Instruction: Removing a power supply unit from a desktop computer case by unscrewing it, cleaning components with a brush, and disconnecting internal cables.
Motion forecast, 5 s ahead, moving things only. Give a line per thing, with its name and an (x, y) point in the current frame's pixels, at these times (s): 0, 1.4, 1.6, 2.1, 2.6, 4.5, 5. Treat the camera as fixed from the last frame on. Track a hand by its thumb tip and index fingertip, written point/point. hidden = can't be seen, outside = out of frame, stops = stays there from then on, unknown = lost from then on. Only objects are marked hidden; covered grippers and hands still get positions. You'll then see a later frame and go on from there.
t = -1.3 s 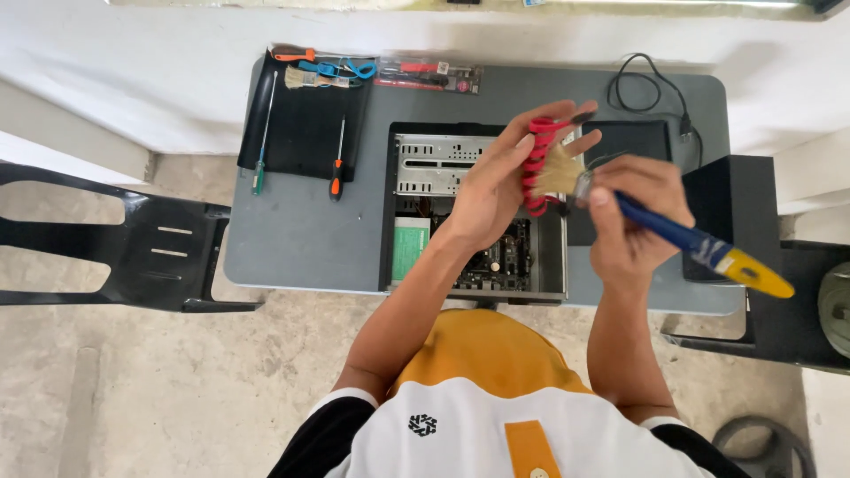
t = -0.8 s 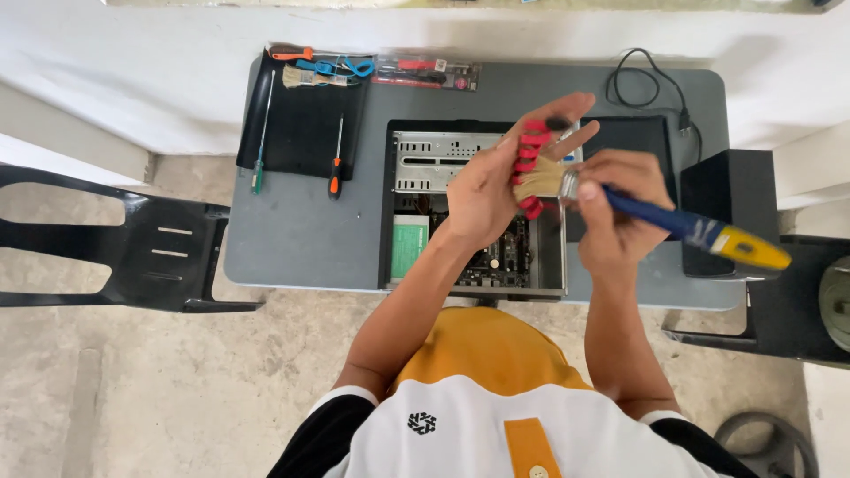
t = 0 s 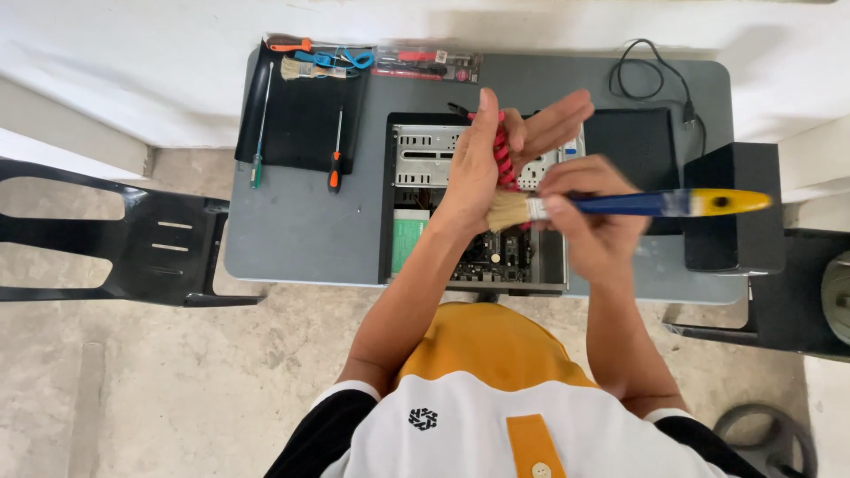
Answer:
blue and yellow paintbrush: (631, 204) (645, 143) (614, 131) (635, 180) (561, 246) stops
red coiled SATA cable: (503, 159) (625, 132) (596, 121) (581, 135) stops
multicolored power supply cable bundle: (420, 198) (420, 198) (420, 198) (420, 198) (420, 198) (371, 210) (370, 202)
left hand: (481, 91)/(504, 150) (524, 199)/(532, 196) (442, 221)/(449, 214) (364, 226)/(363, 221) (390, 209)/(391, 196) (333, 206)/(327, 200) (447, 217)/(449, 222)
right hand: (575, 184)/(573, 183) (611, 154)/(621, 148) (594, 149)/(601, 140) (610, 185)/(613, 185) (552, 247)/(559, 239) (466, 218)/(470, 211) (474, 211)/(473, 213)

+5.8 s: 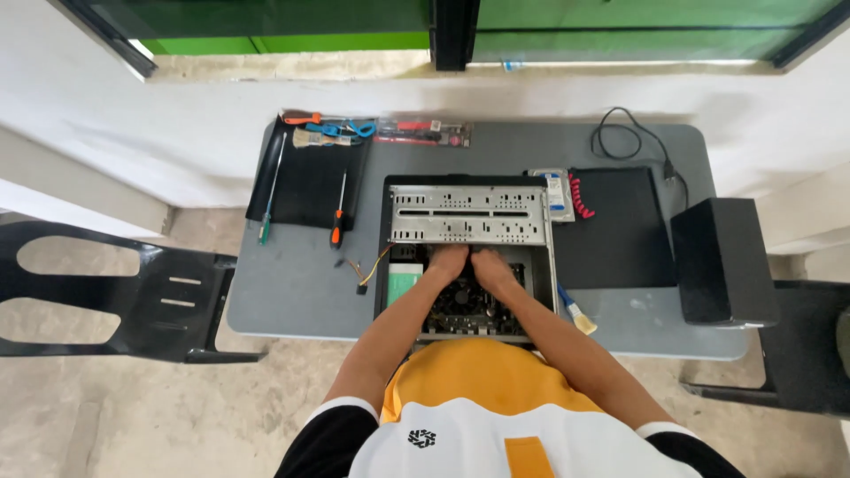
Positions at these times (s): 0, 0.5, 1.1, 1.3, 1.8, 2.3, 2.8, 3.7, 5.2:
left hand: (464, 247)/(465, 246) (466, 249)/(469, 244) (469, 245)/(470, 246) (467, 242)/(468, 243) (467, 243)/(469, 242) (468, 245)/(471, 241) (467, 265)/(469, 241) (470, 269)/(471, 243) (460, 245)/(459, 244)

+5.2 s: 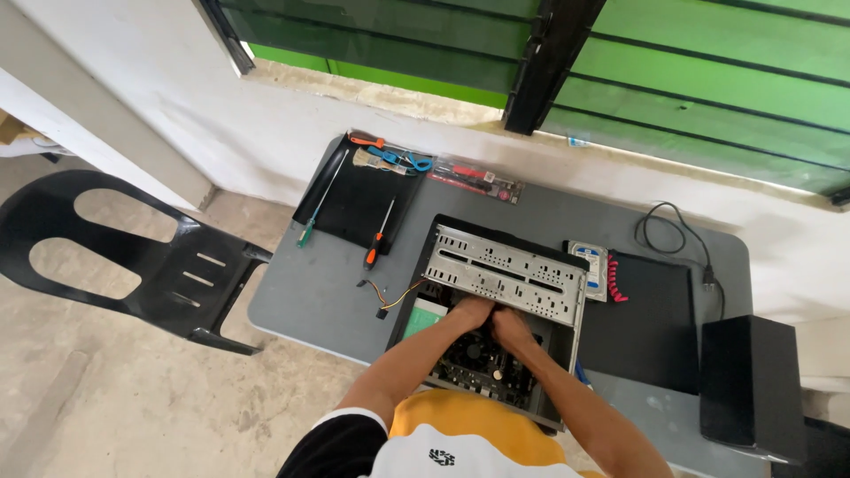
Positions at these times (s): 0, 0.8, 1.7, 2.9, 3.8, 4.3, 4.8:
multicolored power supply cable bundle: (404, 293) (404, 293) (436, 295) (443, 294) (440, 292) stops
left hand: (485, 300)/(484, 298) (491, 312)/(492, 310) (484, 330)/(479, 320) (416, 310)/(415, 292) (429, 307)/(418, 288) stops
right hand: (491, 325)/(495, 321) (501, 329)/(504, 324) (573, 352)/(575, 348) (469, 380)/(470, 382) (463, 388)/(468, 387) (459, 383)/(462, 383) (459, 379)/(464, 380)

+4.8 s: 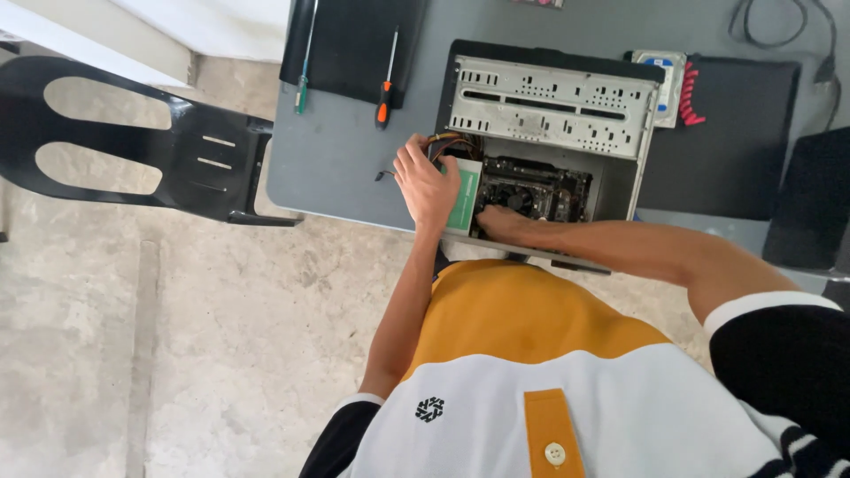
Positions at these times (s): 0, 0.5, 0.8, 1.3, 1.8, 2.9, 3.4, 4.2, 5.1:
left hand: (444, 162)/(423, 140) (443, 163)/(423, 141) (444, 161)/(422, 140) (442, 158)/(420, 137) (440, 155)/(419, 136) (460, 155)/(421, 132) (459, 155)/(421, 133) (458, 158)/(414, 133) (444, 162)/(417, 138)
right hand: (485, 233)/(490, 233) (478, 227)/(483, 232) (480, 233)/(485, 234) (486, 226)/(476, 223) (479, 222)/(477, 225) (480, 224)/(485, 228) (488, 225)/(495, 234) (483, 237)/(488, 231) (497, 212)/(506, 208)

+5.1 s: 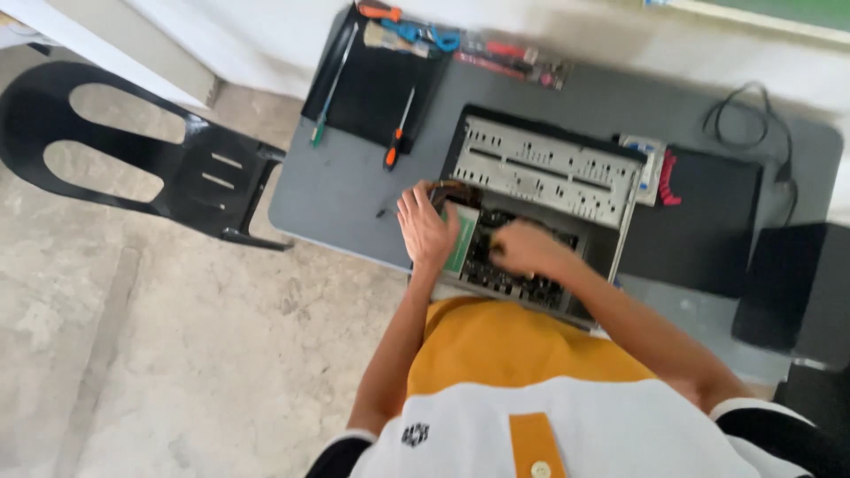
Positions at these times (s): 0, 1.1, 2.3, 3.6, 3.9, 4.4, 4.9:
blue and yellow paintbrush: (620, 301) (620, 301) (620, 301) (614, 267) (654, 258) (640, 256) (640, 256)
left hand: (450, 208)/(427, 184) (431, 174)/(434, 183) (425, 161)/(417, 188) (419, 197)/(425, 183) (384, 239)/(382, 221) (398, 268)/(400, 267) (410, 151)/(395, 147)
right hand: (494, 262)/(503, 259) (689, 321)/(680, 314) (677, 316)/(667, 315) (604, 284)/(625, 279) (634, 270)/(647, 279) (614, 322)/(607, 323) (546, 399)/(543, 401)

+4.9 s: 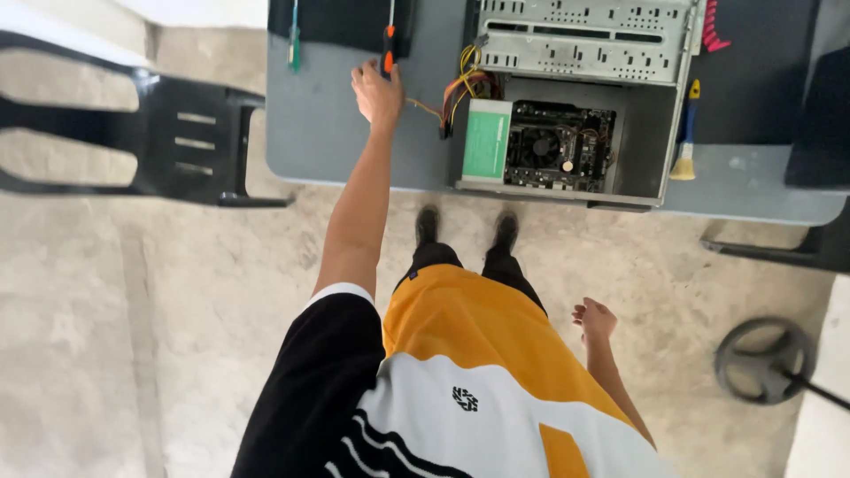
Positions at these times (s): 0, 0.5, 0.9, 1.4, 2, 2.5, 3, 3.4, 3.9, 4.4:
orange and black screwdriver: (390, 32) (381, 41) (410, 215) (478, 261) (472, 261) (473, 261) (471, 258) (473, 261) (472, 258) (480, 259)
left hand: (396, 60)/(376, 60) (385, 78)/(383, 85) (416, 245)/(411, 226) (483, 289)/(475, 277) (482, 283)/(480, 277) (475, 270)/(479, 270) (486, 264)/(467, 250) (479, 257)/(482, 252) (487, 235)/(471, 233) (485, 232)/(482, 230)
right hand: (585, 295)/(582, 298) (544, 274)/(539, 273) (449, 224)/(442, 207) (471, 226)/(466, 229) (464, 221)/(463, 226) (461, 219)/(468, 225) (463, 213)/(467, 211) (467, 209)/(463, 201) (464, 210)/(466, 201) (465, 211)/(471, 202)

